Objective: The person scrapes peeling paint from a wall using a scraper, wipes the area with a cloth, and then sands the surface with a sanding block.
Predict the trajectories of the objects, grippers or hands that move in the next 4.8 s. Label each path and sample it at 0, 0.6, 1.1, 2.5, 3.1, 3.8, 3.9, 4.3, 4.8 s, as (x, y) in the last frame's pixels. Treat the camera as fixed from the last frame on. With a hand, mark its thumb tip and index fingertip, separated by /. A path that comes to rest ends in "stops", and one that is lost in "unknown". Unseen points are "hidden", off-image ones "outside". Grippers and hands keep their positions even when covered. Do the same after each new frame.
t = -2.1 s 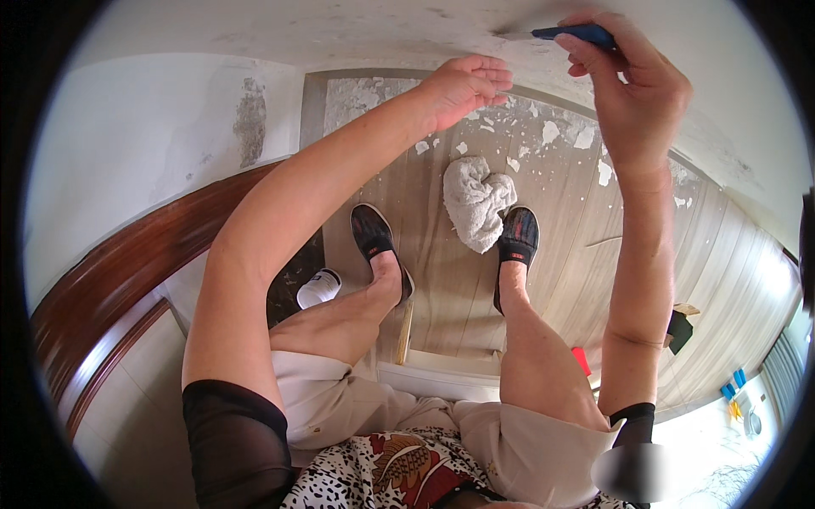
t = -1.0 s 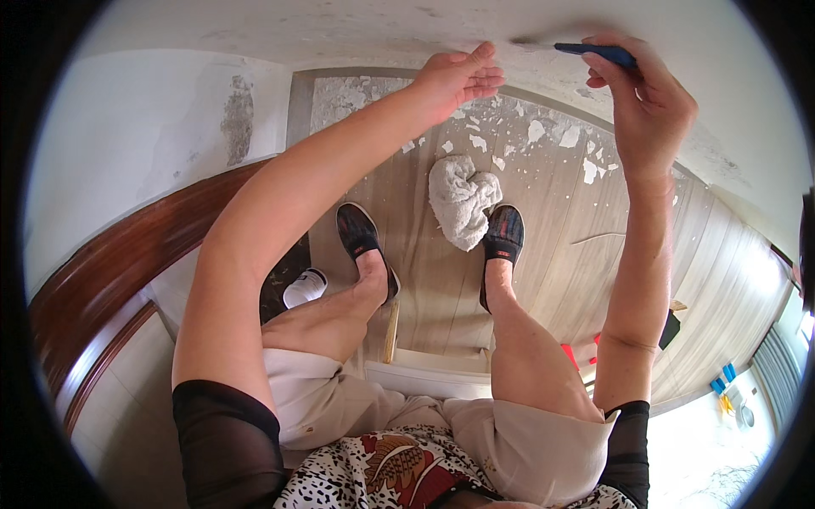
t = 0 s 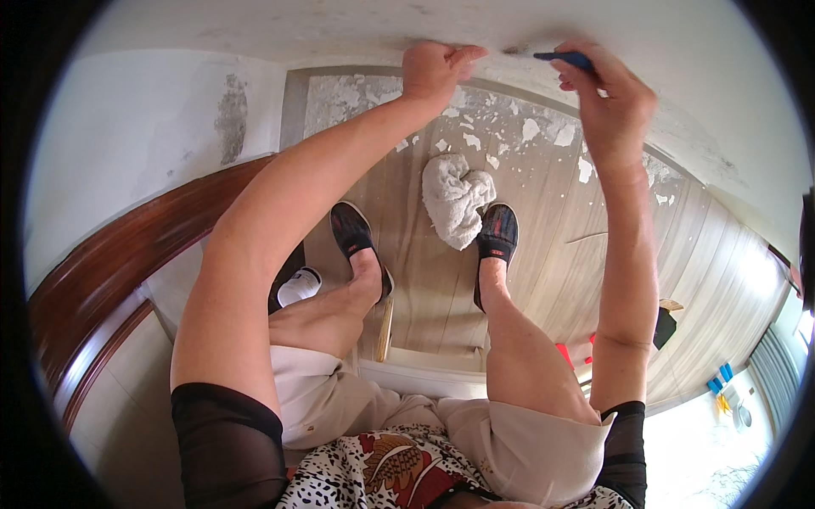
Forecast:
blue-handled metal scraper: (546, 56) (570, 65) (567, 66) (546, 60) (518, 51) (519, 31) (492, 37) (546, 52) (526, 46)
left hand: (486, 46)/(477, 61) (481, 54)/(463, 69) (513, 48)/(490, 72) (467, 64)/(443, 79) (462, 54)/(439, 75) (440, 49)/(422, 70) (443, 50)/(422, 69) (440, 52)/(423, 65) (427, 52)/(426, 53)
right hand: (564, 58)/(567, 45) (586, 70)/(593, 59) (586, 68)/(593, 57) (563, 64)/(571, 54) (535, 56)/(543, 44) (542, 42)/(553, 31) (519, 44)/(527, 33) (565, 54)/(574, 47) (545, 52)/(555, 43)

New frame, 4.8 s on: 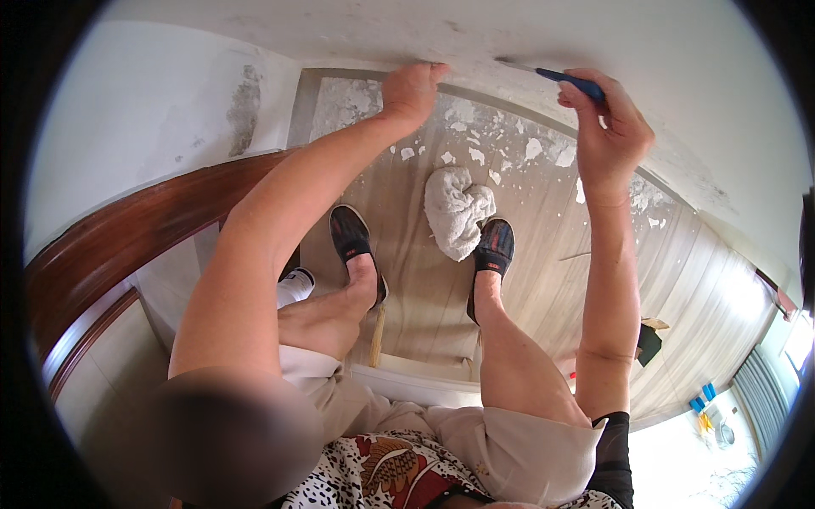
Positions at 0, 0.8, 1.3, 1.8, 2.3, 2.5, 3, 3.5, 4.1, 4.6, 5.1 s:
blue-handled metal scraper: (549, 74) (470, 72) (468, 67) (483, 70) (512, 81) (511, 81) (504, 85) (526, 89) (513, 79) (602, 100) (553, 76)
left hand: (447, 66)/(444, 67) (432, 65)/(419, 73) (433, 64)/(417, 74) (430, 71)/(420, 74) (453, 71)/(421, 86) (468, 70)/(427, 88) (468, 74)/(436, 83) (471, 67)/(443, 91) (465, 71)/(438, 89) (469, 52)/(461, 76) (465, 28)/(465, 68)
right hand: (566, 81)/(576, 74) (480, 74)/(487, 63) (480, 67)/(488, 57) (487, 70)/(495, 61) (524, 84)/(533, 74) (524, 85)/(532, 74) (519, 89)/(526, 82) (540, 93)/(547, 83) (526, 85)/(534, 76) (631, 128)/(630, 119) (595, 106)/(596, 95)

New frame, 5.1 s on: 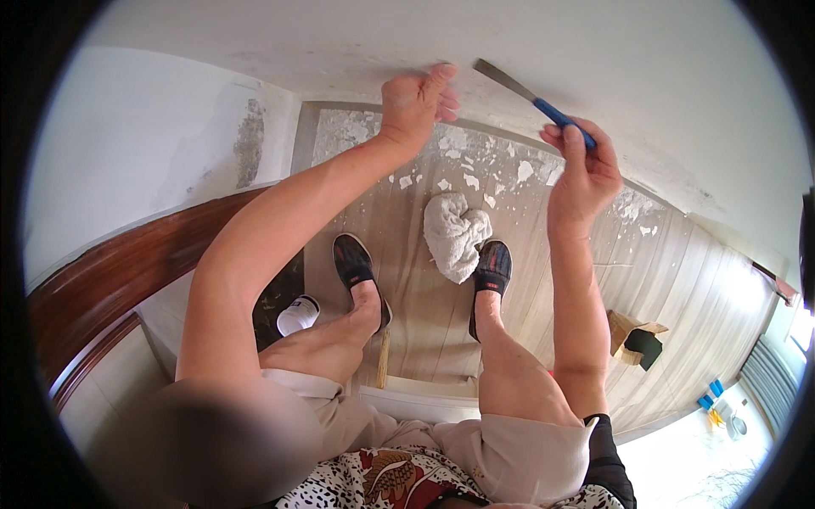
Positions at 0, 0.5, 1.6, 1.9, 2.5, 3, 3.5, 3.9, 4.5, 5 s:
blue-handled metal scraper: (536, 102) (533, 108) (466, 109) (465, 111) (458, 102) (472, 96) (471, 97) (468, 105) (447, 106) (445, 100)
left hand: (453, 60)/(453, 97) (434, 58)/(452, 93) (469, 94)/(465, 95) (468, 97)/(466, 99) (465, 85)/(463, 86) (471, 80)/(470, 83) (469, 82)/(467, 86) (472, 89)/(467, 93) (431, 61)/(434, 91) (392, 51)/(413, 91)
right hand: (577, 127)/(577, 117) (560, 133)/(560, 122) (459, 115)/(464, 119) (459, 120)/(461, 121) (449, 109)/(450, 107) (467, 108)/(462, 102) (469, 108)/(465, 102) (470, 120)/(463, 112) (451, 116)/(449, 111) (442, 105)/(445, 107)

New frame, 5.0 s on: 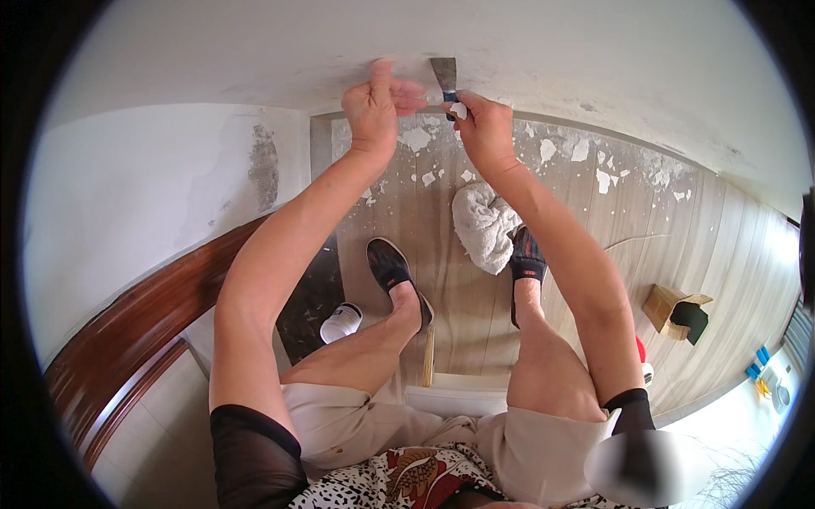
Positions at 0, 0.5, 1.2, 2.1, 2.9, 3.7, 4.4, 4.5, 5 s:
blue-handled metal scraper: (450, 92) (431, 89) (435, 92) (441, 78) (401, 83) (402, 85) (453, 85) (453, 88) (466, 80)
left hand: (382, 54)/(415, 89) (357, 66)/(407, 99) (352, 67)/(402, 90) (361, 67)/(405, 92) (341, 73)/(389, 94) (348, 80)/(386, 98) (410, 68)/(425, 89) (416, 69)/(428, 89) (438, 58)/(440, 72)
right hand: (447, 97)/(451, 99) (447, 105)/(436, 96) (433, 102)/(436, 99) (442, 96)/(439, 89) (420, 101)/(408, 87) (415, 102)/(411, 99) (443, 97)/(446, 97) (445, 95)/(448, 98) (454, 90)/(455, 94)

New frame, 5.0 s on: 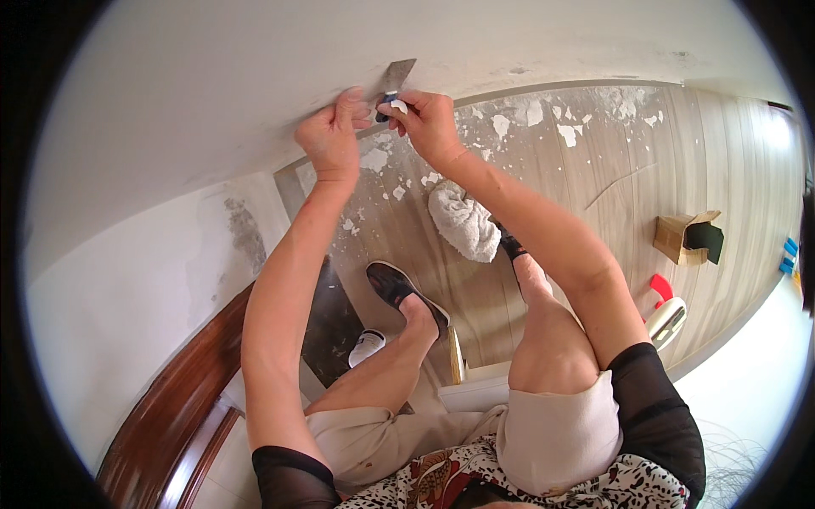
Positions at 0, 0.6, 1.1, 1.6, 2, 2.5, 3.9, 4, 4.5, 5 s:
blue-handled metal scraper: (391, 93) (410, 97) (417, 100) (430, 87) (423, 87) (439, 102) (504, 115) (514, 108) (525, 145) (531, 158)
white cloth: (462, 221) (462, 221) (462, 221) (462, 221) (462, 221) (462, 221) (462, 221) (462, 221) (462, 221) (475, 234)
left hand: (354, 86)/(363, 96) (376, 72)/(387, 95) (394, 61)/(405, 91) (409, 64)/(409, 86) (400, 60)/(422, 95) (412, 63)/(416, 92) (443, 56)/(454, 97) (452, 54)/(460, 94) (476, 179)/(468, 156) (463, 203)/(455, 206)
right hand: (383, 106)/(386, 109) (399, 108)/(403, 114) (411, 107)/(413, 115) (423, 97)/(424, 103) (420, 97)/(424, 99) (428, 105)/(430, 116) (496, 121)/(495, 130) (503, 115)/(501, 124) (527, 149)/(531, 156) (506, 170)/(498, 157)

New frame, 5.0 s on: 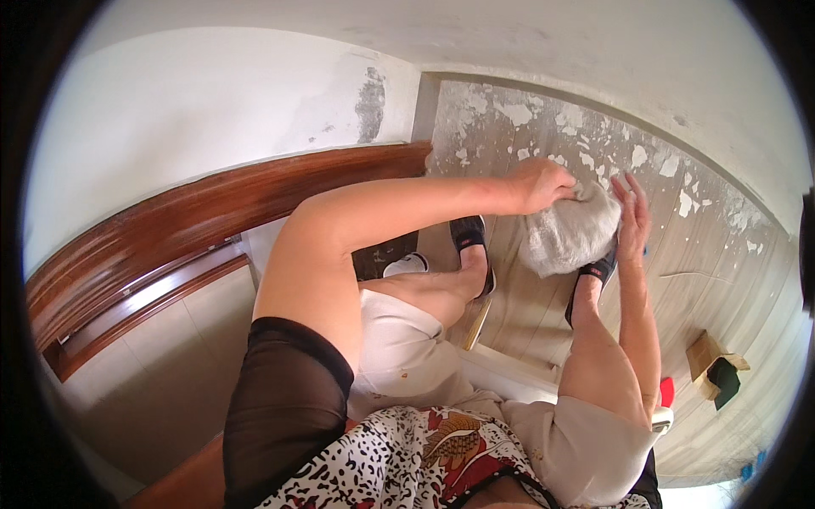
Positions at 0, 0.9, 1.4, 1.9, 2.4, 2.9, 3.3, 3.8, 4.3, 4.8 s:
blue-handled metal scraper: (649, 200) (646, 225) (637, 220) (637, 220) (600, 185) (422, 65) (363, 63) (343, 71) (324, 79) (349, 92)
white cloth: (570, 229) (359, 86) (405, 88) (385, 88) (428, 119) (469, 158) (483, 160) (490, 165) (492, 174) (492, 173)
left hand: (577, 197)/(568, 196) (325, 97)/(327, 84) (403, 86)/(408, 78) (371, 74)/(370, 64) (433, 109)/(433, 103) (468, 158)/(443, 141) (484, 175)/(464, 154) (495, 189)/(481, 167) stops
right hand: (623, 195)/(622, 181) (552, 194)/(553, 181) (635, 230)/(653, 226) (635, 231)/(647, 225) (604, 197)/(602, 186) (461, 82)/(444, 69) (412, 58)/(404, 56) (362, 48)/(364, 53) (360, 61)/(370, 54) (382, 45)/(382, 47)

